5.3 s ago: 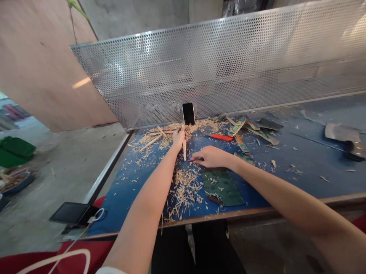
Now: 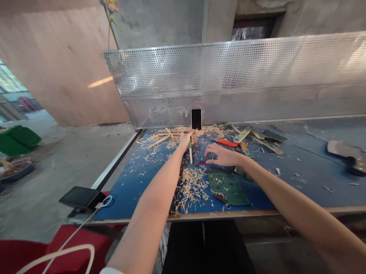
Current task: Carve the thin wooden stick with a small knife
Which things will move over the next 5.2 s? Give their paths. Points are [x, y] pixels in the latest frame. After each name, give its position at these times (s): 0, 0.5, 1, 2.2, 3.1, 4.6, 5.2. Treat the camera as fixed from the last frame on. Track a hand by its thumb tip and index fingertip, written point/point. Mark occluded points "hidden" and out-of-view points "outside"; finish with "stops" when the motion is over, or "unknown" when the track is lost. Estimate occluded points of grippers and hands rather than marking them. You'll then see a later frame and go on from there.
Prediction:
small carving knife: [201, 163] [199, 153] [200, 161] [198, 161] [198, 161] [199, 164] [202, 156]
right hand: [205, 162]/[206, 160] [204, 154]/[202, 157] [201, 162]/[198, 164] [201, 161]/[199, 163] [200, 163]/[200, 166] [201, 164]/[200, 166] [203, 155]/[205, 157]

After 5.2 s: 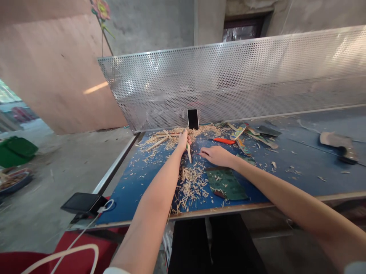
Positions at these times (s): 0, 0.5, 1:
small carving knife: [200, 155] [193, 150] [195, 165]
right hand: [201, 154]/[203, 156] [195, 151]/[194, 152] [199, 163]/[198, 165]

